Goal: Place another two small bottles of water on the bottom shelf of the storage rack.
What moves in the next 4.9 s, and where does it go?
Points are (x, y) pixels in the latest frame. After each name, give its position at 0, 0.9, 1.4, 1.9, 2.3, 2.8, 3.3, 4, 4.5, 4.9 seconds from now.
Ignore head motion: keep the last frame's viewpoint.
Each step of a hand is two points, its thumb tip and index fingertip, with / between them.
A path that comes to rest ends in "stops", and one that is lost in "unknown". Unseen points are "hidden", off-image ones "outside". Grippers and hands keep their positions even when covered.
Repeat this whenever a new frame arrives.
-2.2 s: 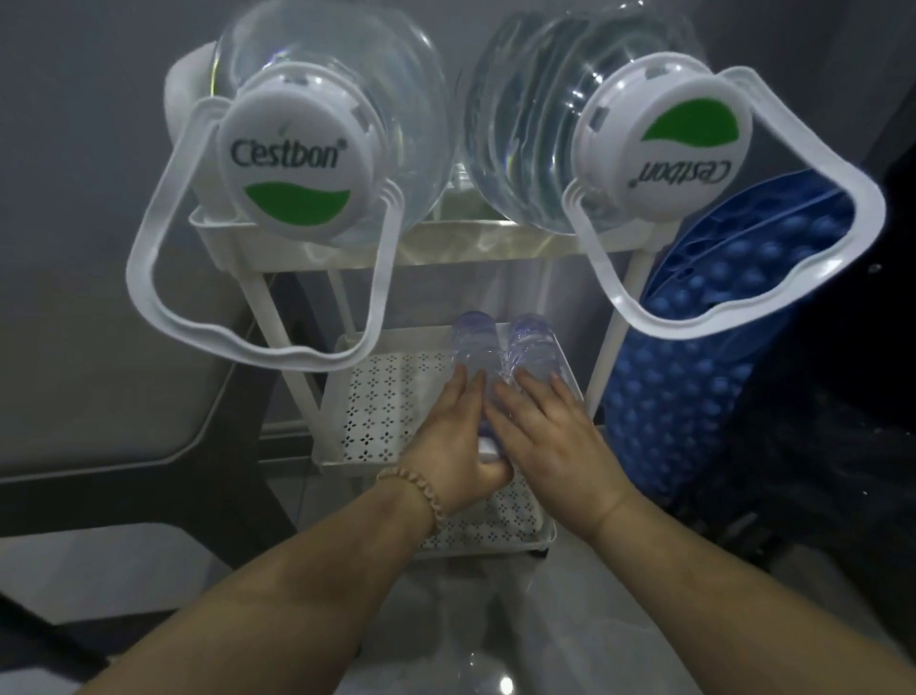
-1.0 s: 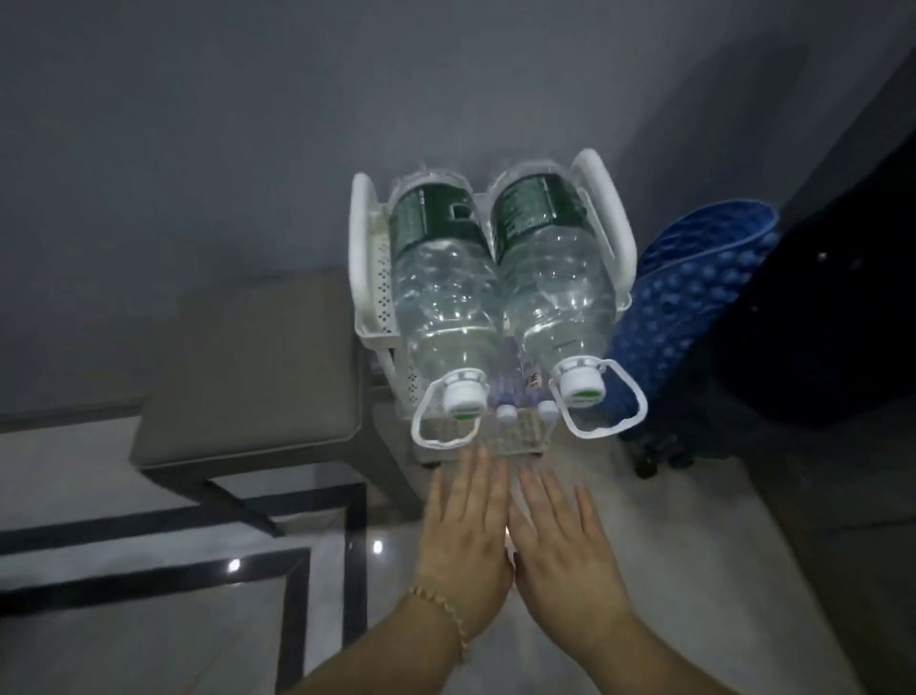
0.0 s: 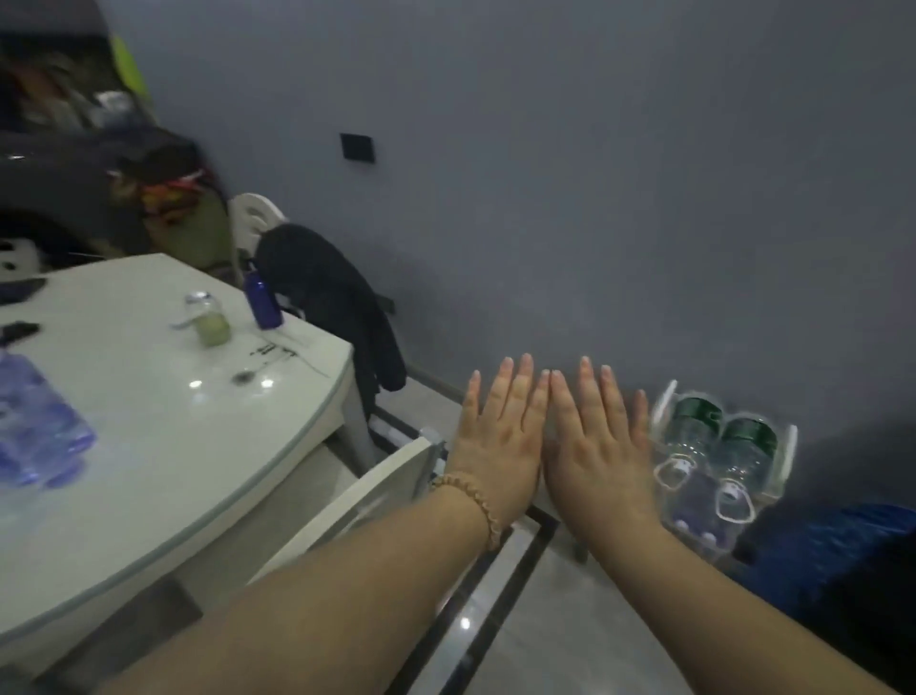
small purple-tinted water bottle: hidden outside outside outside outside outside (1, 546) outside outside outside
left hand: (539, 439)/(534, 365) outside outside outside outside outside outside outside outside outside
right hand: (546, 440)/(560, 373) outside outside outside outside outside outside outside outside outside

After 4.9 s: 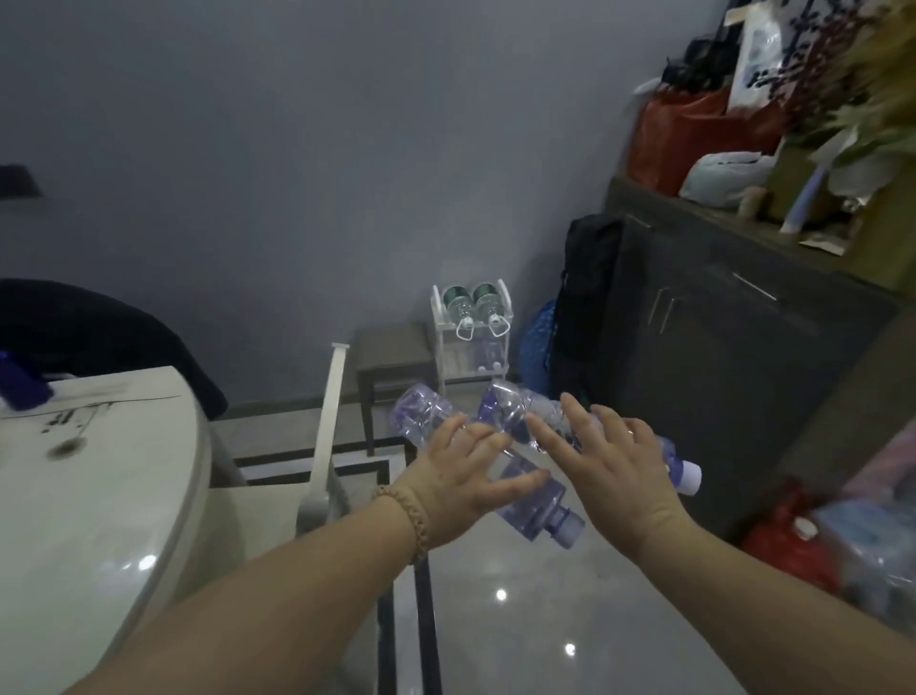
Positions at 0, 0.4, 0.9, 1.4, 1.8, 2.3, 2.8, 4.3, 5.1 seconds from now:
small purple-tinted water bottle: (484, 463) (499, 379) (488, 349) (475, 362) (467, 381) (466, 367) (450, 354) stops
small purple-tinted water bottle: (580, 437) (570, 366) (535, 334) (508, 355) (487, 374) (470, 352) stops
left hand: (469, 507)/(531, 469) (486, 411)/(530, 386) (480, 376)/(505, 356) (473, 380)/(489, 362) (466, 391)/(478, 386) (469, 369)/(475, 365) (461, 368)/(462, 362) stops
right hand: (572, 479)/(540, 408) (569, 397)/(540, 343) (535, 353)/(515, 320) (518, 375)/(498, 353) (492, 384)/(483, 365) (467, 351)/(466, 345) (461, 351)/(462, 351) (467, 375)/(465, 359) (471, 381)/(471, 360)

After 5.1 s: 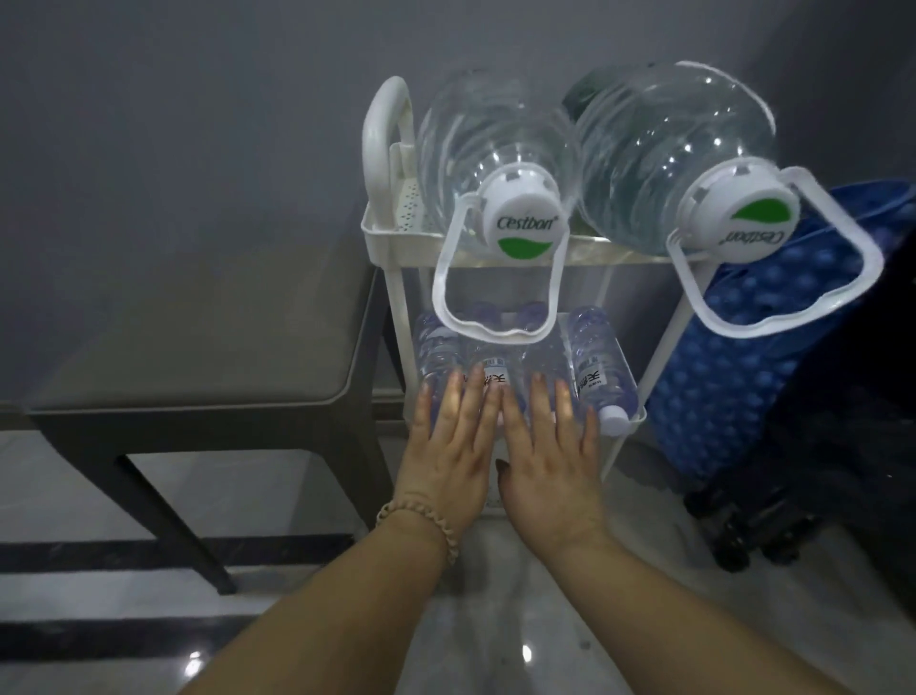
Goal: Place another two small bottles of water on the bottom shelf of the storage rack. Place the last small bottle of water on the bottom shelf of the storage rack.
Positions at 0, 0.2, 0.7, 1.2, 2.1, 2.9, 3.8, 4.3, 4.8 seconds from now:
left hand: (482, 446)/(484, 383) (470, 515)/(472, 426) unknown
right hand: (507, 464)/(516, 389) (514, 538)/(522, 429) unknown

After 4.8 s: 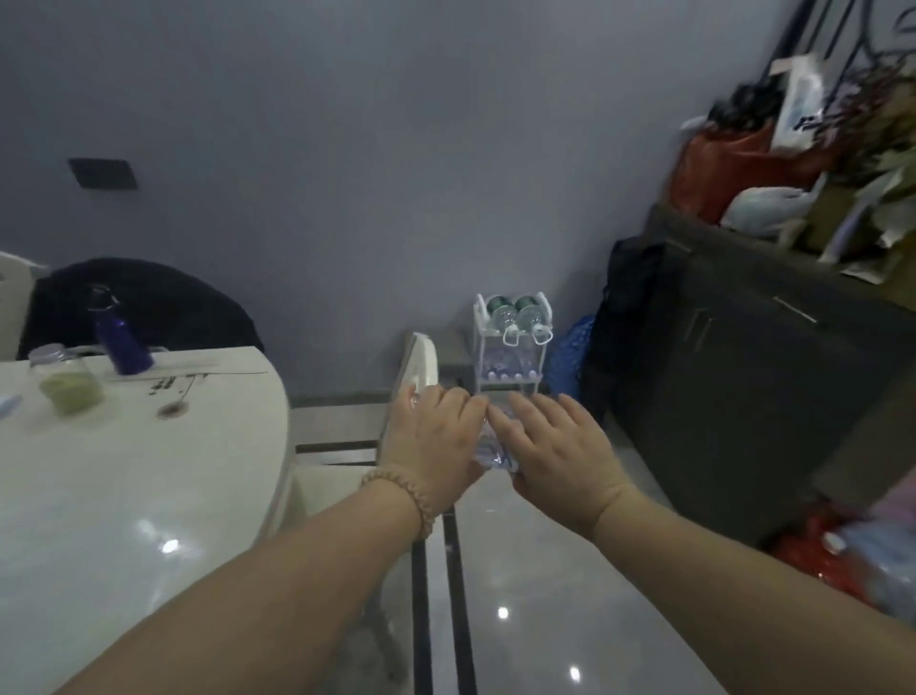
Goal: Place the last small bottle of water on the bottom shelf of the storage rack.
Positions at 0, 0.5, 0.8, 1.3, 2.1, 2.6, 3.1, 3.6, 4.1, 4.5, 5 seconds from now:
small purple-tinted water bottle: (492, 441) (569, 383) (563, 333) (550, 296) (523, 301) (515, 294) (515, 301) stops
left hand: (493, 453)/(481, 407) (580, 381)/(567, 343) (566, 331)/(562, 284) (551, 291)/(548, 264) (518, 294)/(515, 276) (516, 315)/(508, 299) (517, 316)/(505, 299) (515, 312)/(502, 297) (516, 304)/(512, 282) (531, 281)/(523, 258) (508, 259)/(496, 226)
right hand: (520, 475)/(500, 412) (589, 397)/(574, 349) (570, 338)/(559, 300) (560, 301)/(551, 272) (525, 301)/(526, 283) (514, 293)/(517, 281) (512, 313)/(512, 295) (514, 311)/(512, 298) (520, 295)/(524, 284) (534, 279)/(536, 264) (517, 263)/(513, 237)

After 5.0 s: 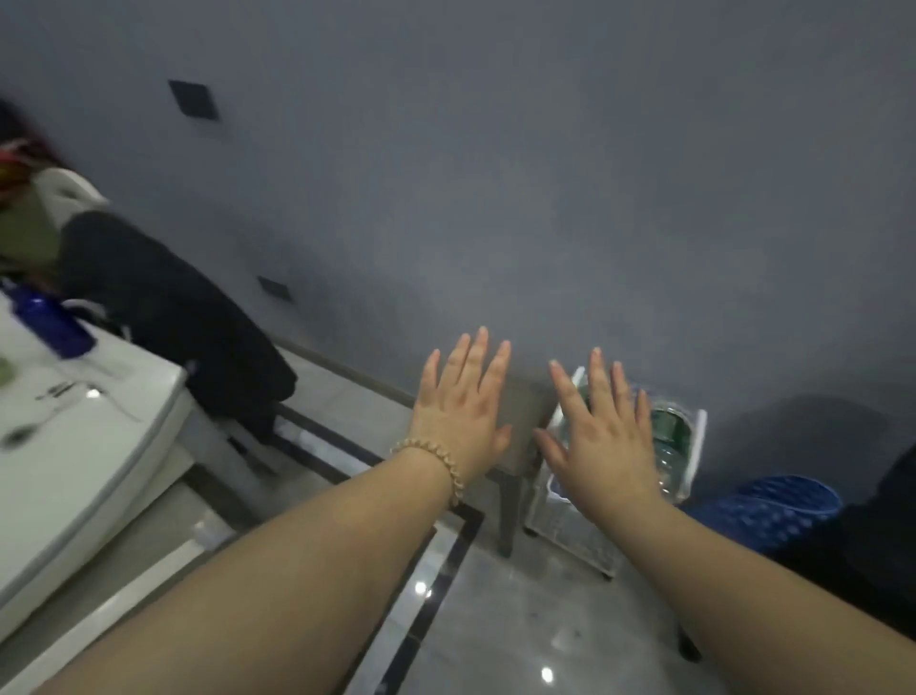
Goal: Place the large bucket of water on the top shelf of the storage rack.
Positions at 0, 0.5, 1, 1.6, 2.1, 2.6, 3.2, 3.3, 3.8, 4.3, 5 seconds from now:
left hand: (512, 416)/(502, 332) outside outside outside outside outside outside outside outside outside outside
right hand: (536, 432)/(558, 362) outside outside outside outside outside outside outside outside outside outside

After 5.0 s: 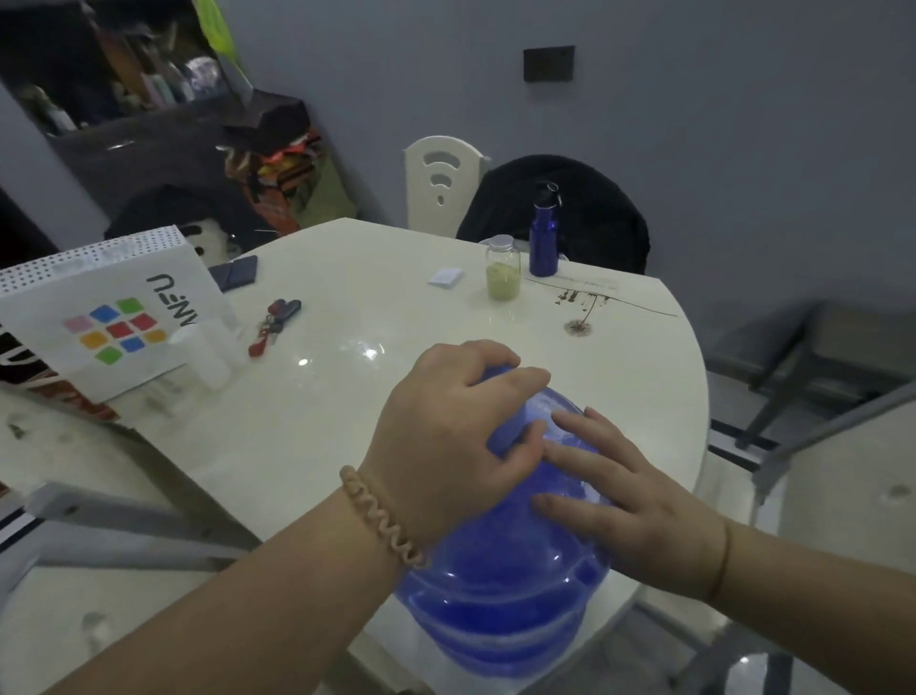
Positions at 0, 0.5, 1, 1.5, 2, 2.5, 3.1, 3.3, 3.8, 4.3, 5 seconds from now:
large blue water jug: (501, 523) (530, 544) (684, 623) outside hidden outside outside outside outside outside outside
left hand: (531, 415)/(531, 367) (579, 439)/(581, 408) (828, 506)/(837, 462) unknown
right hand: (536, 520)/(521, 480) (570, 566)/(563, 513) (738, 668)/(753, 601) unknown

